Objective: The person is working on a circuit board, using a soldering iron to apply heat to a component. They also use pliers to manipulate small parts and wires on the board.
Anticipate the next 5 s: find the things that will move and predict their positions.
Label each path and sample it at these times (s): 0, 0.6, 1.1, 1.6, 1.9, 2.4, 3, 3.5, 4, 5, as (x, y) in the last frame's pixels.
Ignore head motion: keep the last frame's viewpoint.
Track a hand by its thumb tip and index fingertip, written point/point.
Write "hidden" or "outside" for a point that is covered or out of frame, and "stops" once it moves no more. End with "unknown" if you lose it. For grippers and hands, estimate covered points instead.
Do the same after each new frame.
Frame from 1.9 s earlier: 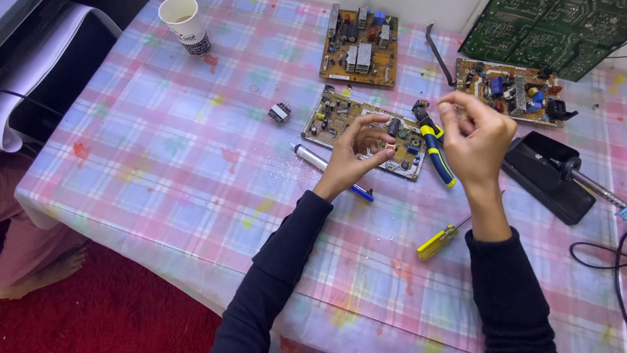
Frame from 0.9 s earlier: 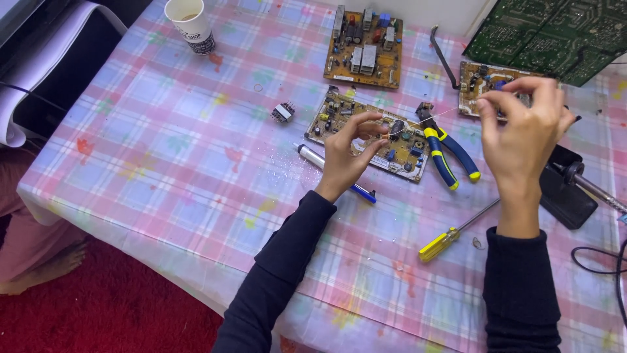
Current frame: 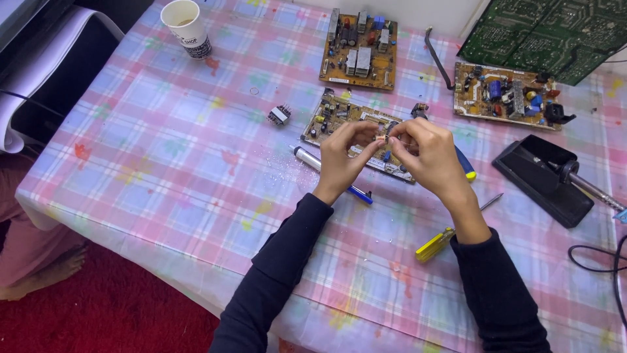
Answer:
small copper-wound coil component: (382, 137) (378, 135) (392, 133) (417, 132) (450, 105) (457, 94) (486, 88) (538, 99) (517, 115) (420, 162)
left hand: (384, 140)/(377, 125) (381, 137)/(378, 123) (387, 143)/(388, 127) (410, 144)/(408, 129) (450, 114)/(453, 98) (450, 104)/(461, 89) (483, 95)/(485, 71) (534, 106)/(533, 82) (517, 120)/(510, 113) (417, 165)/(421, 162)
right hand: (389, 140)/(391, 137) (387, 134)/(389, 132) (402, 126)/(403, 124) (429, 124)/(430, 125) (478, 108)/(478, 107) (494, 95)/(493, 86) (499, 98)/(498, 98) (535, 117)/(539, 122) (541, 110)/(544, 113) (424, 163)/(425, 154)

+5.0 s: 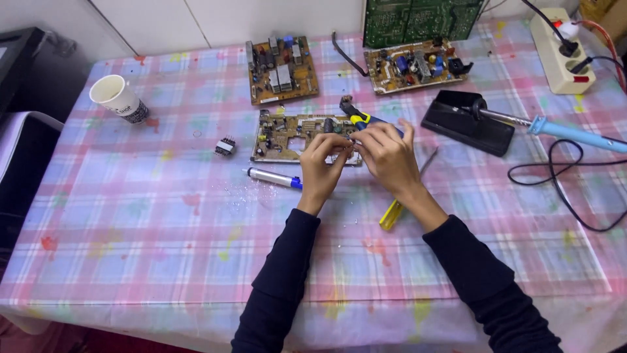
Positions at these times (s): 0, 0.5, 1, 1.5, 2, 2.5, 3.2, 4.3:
small copper-wound coil component: (352, 144) (334, 137) (356, 150) (349, 143) (358, 150) (346, 145) (357, 153) (348, 143)
left hand: (350, 147)/(350, 144) (332, 136)/(329, 133) (358, 153)/(356, 148) (346, 147)/(344, 141) (357, 153)/(354, 147) (346, 148)/(344, 142) (358, 155)/(359, 150) (349, 146)/(345, 137)
right hand: (356, 144)/(354, 136) (350, 153)/(346, 151) (372, 135)/(368, 134) (359, 144)/(355, 136) (366, 136)/(367, 138) (354, 153)/(352, 154) (379, 135)/(380, 136) (372, 145)/(369, 143)

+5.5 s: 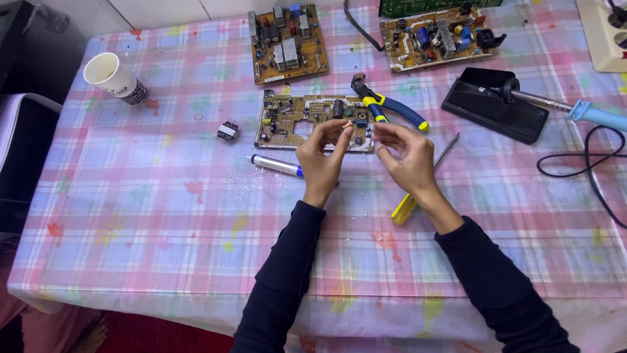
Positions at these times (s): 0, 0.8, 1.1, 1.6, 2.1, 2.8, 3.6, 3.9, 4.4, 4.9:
small copper-wound coil component: (349, 125) (367, 135) (368, 144) (354, 129) (355, 129) (357, 130) (364, 134) (373, 140) (378, 151) (371, 141)
left hand: (351, 128)/(346, 120) (365, 141)/(363, 129) (366, 144)/(369, 137) (356, 135)/(353, 124) (357, 135)/(353, 123) (358, 134)/(353, 122) (362, 139)/(364, 130) (376, 146)/(374, 137) (378, 153)/(382, 145) (373, 144)/(372, 136)
right hand: (381, 147)/(375, 126) (373, 146)/(371, 146) (384, 137)/(383, 139) (385, 136)/(385, 132) (377, 138)/(380, 130) (381, 139)/(385, 136) (375, 137)/(370, 131) (386, 131)/(384, 130) (402, 124)/(400, 122) (387, 136)/(372, 113)

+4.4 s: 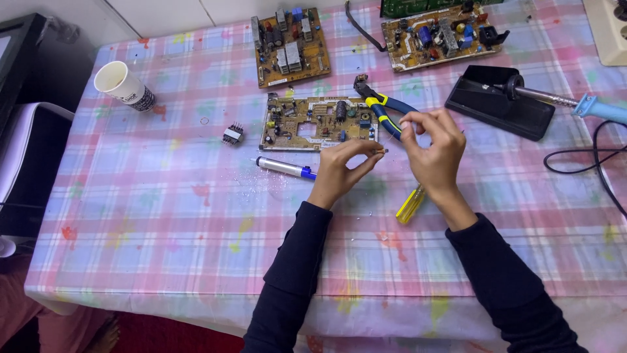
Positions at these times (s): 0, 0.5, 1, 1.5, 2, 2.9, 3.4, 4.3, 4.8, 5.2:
small copper-wound coil component: (382, 151) (374, 142) (372, 139) (358, 134) (358, 132) (345, 120) (285, 115) (321, 114) (345, 122) (345, 123)
yellow-handled screwdriver: (416, 197) (416, 197) (416, 197) (416, 197) (416, 197) (416, 197) (416, 197) (448, 182) (447, 164) (468, 158)
left hand: (382, 153)/(385, 146) (376, 144)/(375, 136) (371, 143)/(371, 135) (359, 136)/(357, 129) (363, 135)/(359, 125) (345, 125)/(340, 116) (289, 124)/(281, 118) (323, 122)/(317, 115) (347, 126)/(341, 119) (347, 128)/(341, 121)
right hand: (406, 124)/(403, 122) (390, 137)/(375, 114) (377, 138)/(377, 134) (380, 138)/(381, 138) (375, 154)/(378, 153) unknown

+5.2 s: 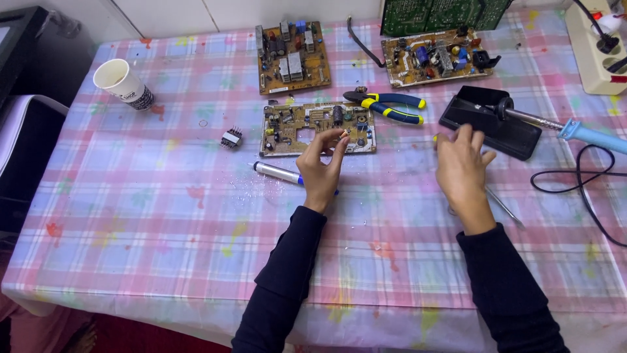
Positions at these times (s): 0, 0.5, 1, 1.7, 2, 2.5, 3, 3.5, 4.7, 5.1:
small copper-wound coil component: (345, 134) (361, 142) (377, 157) (367, 148) (363, 147) (365, 147) (369, 151) (371, 157) stops
yellow-handled screwdriver: (460, 174) (469, 158) stops
left hand: (346, 139)/(341, 132) (360, 144)/(356, 139) (375, 158)/(374, 153) (366, 148)/(366, 144) (362, 148)/(361, 142) (360, 147)/(362, 140) (365, 149)/(365, 142) (369, 154)/(368, 149) stops
right hand: (441, 161)/(433, 156) (366, 149)/(366, 148) (385, 144)/(387, 144) (375, 162)/(376, 163) (375, 168)/(373, 169) (390, 150)/(389, 146) (379, 153)/(377, 151) (379, 159)/(377, 162) (391, 149)/(389, 136) (386, 149)/(383, 143)

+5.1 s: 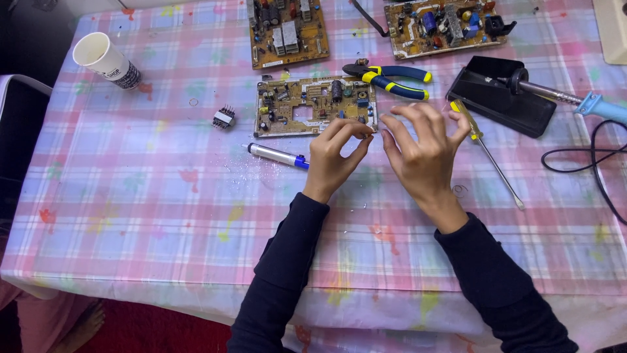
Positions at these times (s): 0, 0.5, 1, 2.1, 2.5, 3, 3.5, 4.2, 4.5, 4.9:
small copper-wound coil component: (373, 133) (379, 146) (364, 135) (355, 121) (369, 127) (373, 132) (363, 125) (366, 129) (375, 132) (369, 129)
left hand: (369, 135)/(371, 131) (378, 148)/(377, 145) (364, 141)/(367, 139) (357, 126)/(352, 121) (367, 131)/(363, 125) (372, 138)/(372, 135) (367, 131)/(360, 123) (371, 137)/(365, 125) (375, 138)/(370, 130) (369, 131)/(366, 125)
right hand: (387, 128)/(384, 120) (384, 127)/(386, 127) (383, 130)/(385, 130) (402, 133)/(404, 132) (374, 144)/(371, 123) (382, 133)/(379, 128) (373, 143)/(371, 139) (392, 129)/(394, 127) (382, 136)/(383, 119) (375, 136)/(375, 132)

